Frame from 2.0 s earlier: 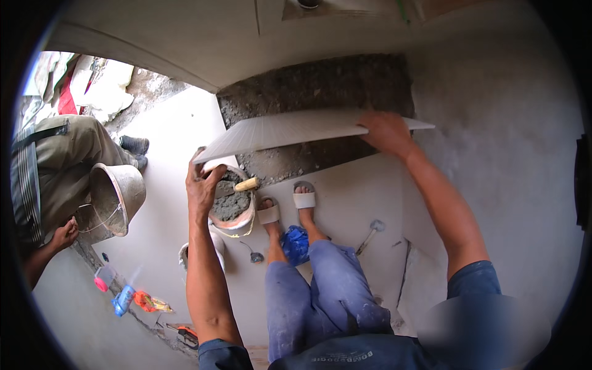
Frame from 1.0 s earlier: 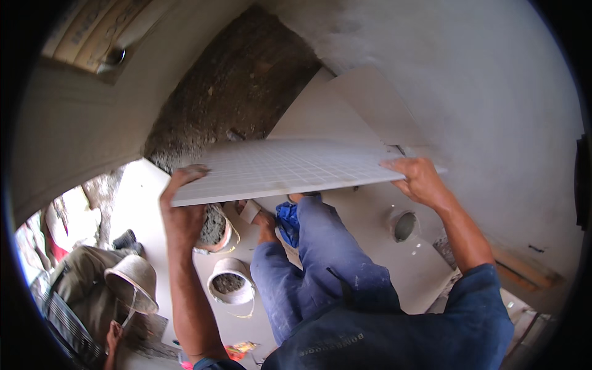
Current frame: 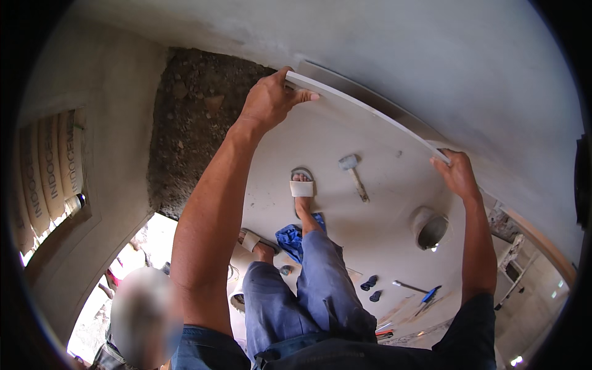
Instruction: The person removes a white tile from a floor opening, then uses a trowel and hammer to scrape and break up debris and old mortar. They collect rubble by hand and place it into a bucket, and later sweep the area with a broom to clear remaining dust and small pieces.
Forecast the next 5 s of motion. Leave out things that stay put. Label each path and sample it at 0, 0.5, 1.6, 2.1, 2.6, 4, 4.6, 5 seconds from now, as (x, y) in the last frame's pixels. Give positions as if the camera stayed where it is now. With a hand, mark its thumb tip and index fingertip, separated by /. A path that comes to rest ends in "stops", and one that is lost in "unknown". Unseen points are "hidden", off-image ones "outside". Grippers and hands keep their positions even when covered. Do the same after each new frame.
large white floor tile: (368, 111) (363, 106) (355, 98) (327, 106) stops
metal hammer with dark handle: (195, 206) (195, 206) (195, 206) (195, 206) (195, 208) (211, 201) stops
left hand: (320, 100)/(293, 80) (312, 84)/(283, 66) (287, 212)/(277, 203) (259, 291)/(259, 288) (232, 279)/(227, 273) (233, 276)/(231, 267) (248, 285)/(236, 279) (241, 280)/(231, 273)
right hand: (435, 161)/(437, 154) (432, 145)/(436, 143) (457, 118)/(469, 105) (372, 173)/(388, 159) (219, 186)/(212, 181) (334, 187)/(351, 178) (209, 242)/(199, 238) (203, 240)/(196, 235)

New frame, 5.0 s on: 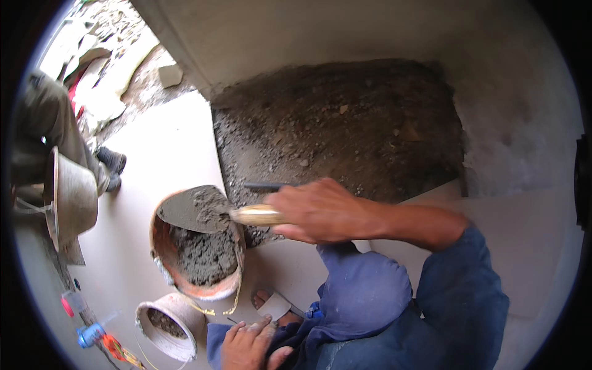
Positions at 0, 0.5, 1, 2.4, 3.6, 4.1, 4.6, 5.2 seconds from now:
wooden-handled trowel: (222, 213) (372, 118) (372, 121) (448, 126) (456, 131) (435, 120) (425, 110) (423, 119)
left hand: (287, 351)/(272, 325) (249, 306)/(241, 287) (240, 291)/(237, 276) (231, 266)/(222, 258) (227, 266)/(218, 259) (230, 265)/(218, 259) (222, 279)/(214, 273) (218, 263)/(204, 258)
right hand: (285, 227)/(281, 206) (373, 121)/(380, 108) (379, 138)/(383, 124) (445, 140)/(451, 134) (451, 141)/(455, 134) (431, 134)/(434, 129) (417, 117)/(420, 119) (418, 125)/(415, 127)

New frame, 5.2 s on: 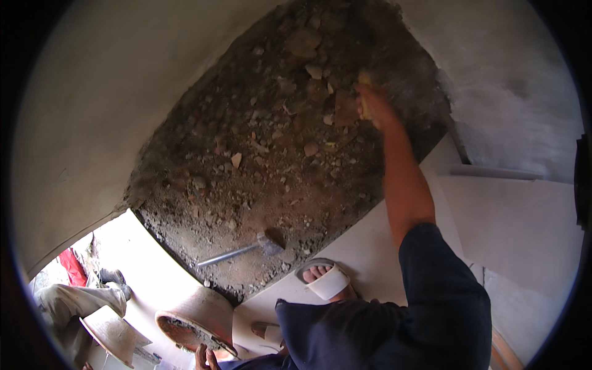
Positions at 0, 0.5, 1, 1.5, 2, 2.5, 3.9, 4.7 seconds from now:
wooden-handled trowel: (364, 76) (372, 104) (232, 247) (264, 277) (252, 275) stops
metal hammer with dark handle: (242, 252) (242, 252) (242, 252) (242, 252) (228, 214) (275, 250) (376, 52) (386, 58)
left hand: (210, 353)/(202, 347) (200, 353)/(186, 343) (213, 361)/(197, 352) (236, 365)/(233, 358) (251, 362)/(250, 356) outside (179, 333)/(173, 332) (185, 332)/(184, 328)
right hand: (361, 85)/(360, 85) (383, 136)/(391, 118) (271, 254)/(272, 233) (266, 255)/(260, 242) (253, 212)/(244, 203) (289, 244)/(279, 236) (373, 81)/(373, 92) (385, 79)/(383, 104)

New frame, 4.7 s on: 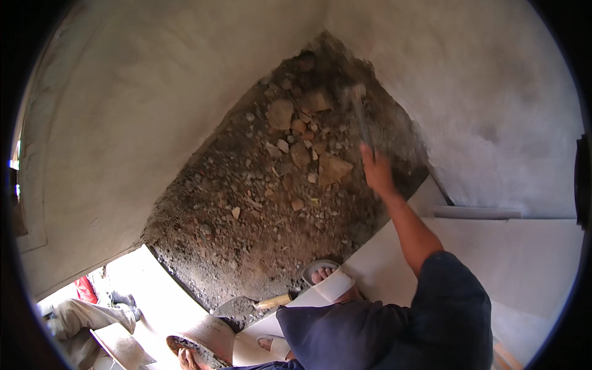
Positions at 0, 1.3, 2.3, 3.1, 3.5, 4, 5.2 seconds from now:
wooden-handled trowel: (252, 306) (252, 306) (252, 306) (247, 221) (318, 118) (364, 147) (318, 119)
metal hammer with dark handle: (361, 118) hidden (278, 234) stops
flat brown rubble piece: (317, 101) (286, 126) outside hidden hidden hidden hidden
left hand: (191, 350)/(189, 348) outside/(201, 366) outside (194, 353)/(188, 348) (202, 340)/(195, 335) (214, 333)/(208, 331) (216, 331)/(212, 329)
right hand: (360, 139)/(362, 159) (299, 122)/(307, 107) outside (282, 246)/(284, 231) (328, 135)/(338, 130) (368, 143)/(379, 134) (319, 132)/(328, 115)

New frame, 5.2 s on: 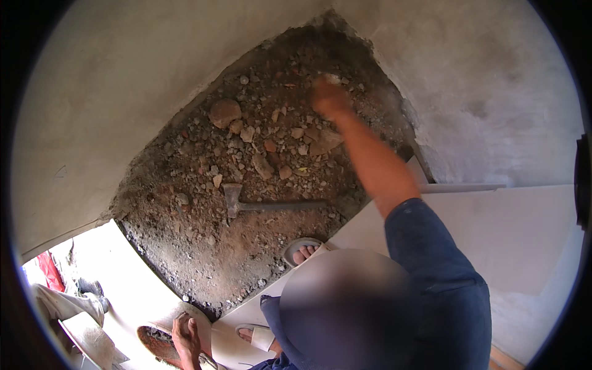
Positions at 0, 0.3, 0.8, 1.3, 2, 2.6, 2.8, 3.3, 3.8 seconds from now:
wooden-handled trowel: (316, 85) (306, 104) (275, 112) (252, 109) (217, 123) (188, 146) (183, 145) (247, 258) (257, 261)
metal hammer with dark handle: (265, 205) (265, 205) (265, 205) (265, 205) (265, 205) (265, 205) (265, 205) (265, 205) (254, 192)
left hand: (192, 320)/(187, 318) (194, 323)/(189, 319) (198, 324)/(195, 321) (201, 324)/(197, 319) (217, 336)/(211, 330) (226, 343)/(219, 338) (230, 341)/(225, 337) (236, 329)/(227, 321) (244, 320)/(234, 314)
right hand: (312, 101)/(322, 86) (302, 118)/(311, 102) (276, 126)/(288, 114) (280, 139)/(275, 124) (246, 130)/(245, 125) (214, 138)/(209, 132) (216, 147)/(213, 143) (272, 247)/(269, 231) (278, 202)/(284, 183)

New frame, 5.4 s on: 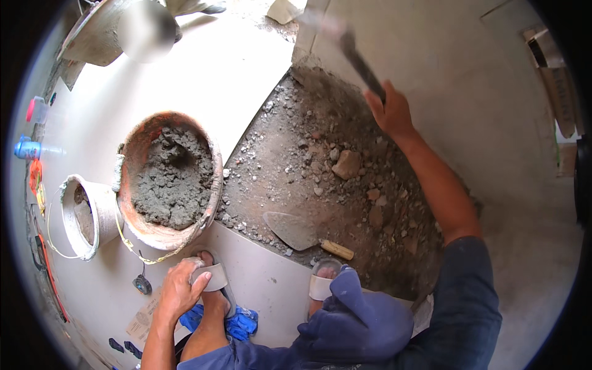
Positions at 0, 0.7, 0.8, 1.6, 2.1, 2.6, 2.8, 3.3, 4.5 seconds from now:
metal hammer with dark handle: (359, 63) (331, 100) (304, 100) (373, 139) (373, 111) (371, 78) (379, 113) (354, 95) (387, 118)
left hand: (207, 280)/(200, 271) (206, 284)/(200, 275) (207, 281)/(201, 272) (211, 272)/(206, 262) (210, 277)/(204, 267) (203, 267)/(198, 259) (201, 267)/(195, 258) (201, 267)/(195, 259) (212, 258)/(208, 249)
right hand: (368, 104)/(383, 105) (343, 126)/(356, 133) (329, 126)/(343, 131) (379, 159)/(389, 160) (391, 138)/(402, 141) (389, 122)/(401, 128) (383, 125)/(399, 133) (365, 112)/(380, 120) (395, 134)/(410, 139)

